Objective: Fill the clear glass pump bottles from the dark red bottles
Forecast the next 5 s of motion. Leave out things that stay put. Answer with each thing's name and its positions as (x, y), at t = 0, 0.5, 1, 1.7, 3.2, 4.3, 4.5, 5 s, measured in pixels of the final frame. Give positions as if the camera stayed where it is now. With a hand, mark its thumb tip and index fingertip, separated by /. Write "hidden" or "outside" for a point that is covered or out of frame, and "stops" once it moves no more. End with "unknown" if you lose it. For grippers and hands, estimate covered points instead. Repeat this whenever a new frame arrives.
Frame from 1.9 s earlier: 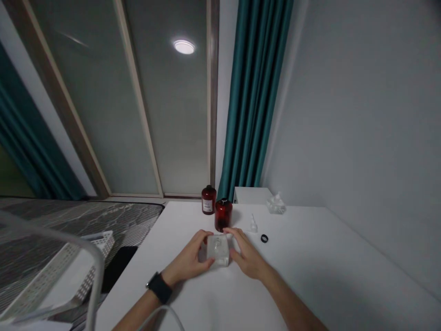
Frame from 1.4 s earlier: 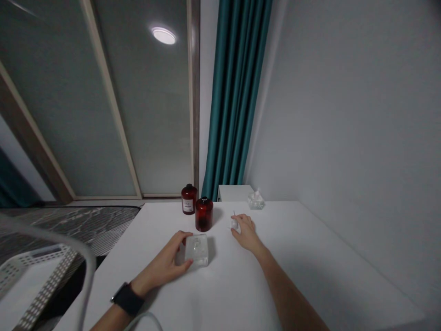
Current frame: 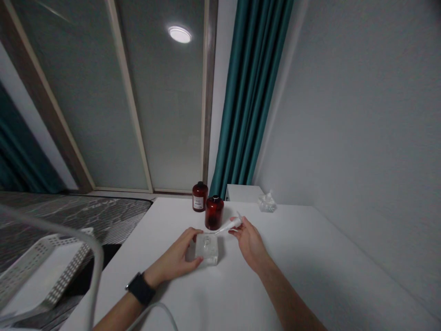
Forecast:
white pump head with tube: (233, 223) (225, 225) (211, 234) (210, 238) stops
right hand: (243, 216)/(233, 222) (230, 218)/(222, 224) (211, 232)/(207, 233) (214, 245)/(210, 228) (212, 246)/(207, 237) (209, 243)/(211, 224) (208, 246)/(210, 226) (212, 244)/(217, 220)

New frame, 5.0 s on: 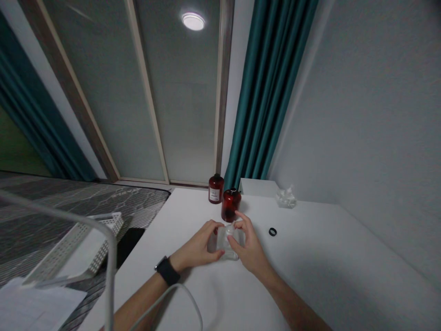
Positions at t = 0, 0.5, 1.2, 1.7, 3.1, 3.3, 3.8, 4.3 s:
left hand: (222, 253)/(227, 229) (222, 253)/(226, 229) (223, 252)/(227, 229) (221, 253)/(227, 229) (226, 235)/(230, 224) stops
right hand: (230, 235)/(235, 212) (228, 235)/(233, 214) (230, 236)/(230, 214) (228, 241)/(229, 220) (239, 238)/(235, 214) (236, 236)/(234, 215) (234, 237)/(231, 218) (230, 236)/(229, 218)

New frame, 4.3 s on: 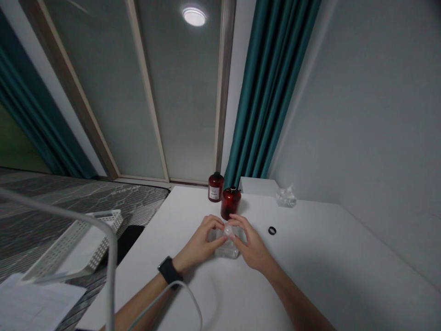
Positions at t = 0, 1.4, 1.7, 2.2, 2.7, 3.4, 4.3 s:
right hand: (230, 234)/(229, 217) (230, 235)/(231, 215) (229, 235)/(235, 210) stops

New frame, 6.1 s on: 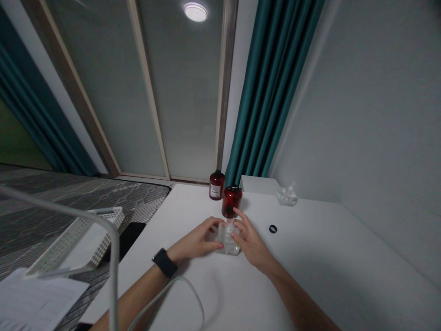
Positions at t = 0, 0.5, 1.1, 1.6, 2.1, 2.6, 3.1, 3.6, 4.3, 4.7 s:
clear square glass bottle: (229, 240) (229, 241) (228, 245) (223, 240) (224, 234) (224, 233) (234, 229) (274, 217) (292, 207) (291, 208)
white pump head with tube: (230, 226) (230, 227) (229, 230) (223, 231) (225, 225) (225, 224) (235, 220) (275, 209) (294, 202) (294, 202)
left hand: (225, 246)/(228, 223) (223, 247)/(226, 224) (222, 240)/(227, 222) (215, 242)/(218, 221) (220, 245)/(219, 223) (219, 243)/(220, 221) (227, 238)/(229, 218) (271, 223)/(268, 202) (291, 212)/(288, 199) (287, 217)/(283, 205)
right hand: (231, 233)/(233, 210) (229, 235)/(229, 219) (230, 235)/(231, 229) (228, 244)/(228, 227) (228, 243)/(229, 216) (228, 245)/(228, 216) (238, 242)/(235, 215) (278, 227)/(276, 202) (297, 216)/(295, 198) (297, 215)/(295, 198)

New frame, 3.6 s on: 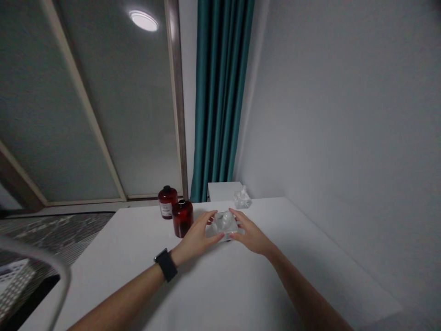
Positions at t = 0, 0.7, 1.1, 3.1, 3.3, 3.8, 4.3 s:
clear square glass bottle: (225, 226) (246, 211) stops
white pump head with tube: (226, 218) (247, 205) stops
left hand: (222, 234)/(219, 213) (244, 217)/(242, 204) (242, 221)/(239, 210) stops
right hand: (229, 236)/(227, 210) (250, 218)/(248, 201) (250, 217)/(249, 201) unknown

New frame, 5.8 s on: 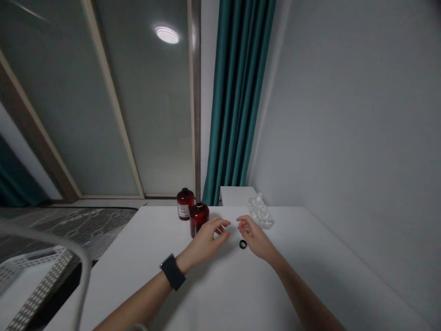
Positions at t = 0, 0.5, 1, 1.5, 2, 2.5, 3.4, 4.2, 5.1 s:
dark red bottle: (199, 218) (199, 218) (198, 225) (195, 251) stops
black bottle cap: (243, 244) (243, 244) (243, 244) (243, 244) (243, 244) (243, 244) (243, 244) (228, 243) (195, 233)
left hand: (228, 232)/(232, 227) (177, 237)/(182, 238) (171, 242)/(174, 230) (183, 260)/(183, 232) (178, 255)/(183, 238) (184, 252)/(186, 240) (188, 257)/(189, 233) stops
right hand: (240, 227)/(236, 222) (204, 223)/(207, 211) (198, 223)/(205, 210) (202, 252)/(202, 229) (202, 256)/(199, 231) (209, 257)/(203, 227) (252, 247)/(241, 237) (229, 248)/(223, 244) (199, 231)/(197, 230)

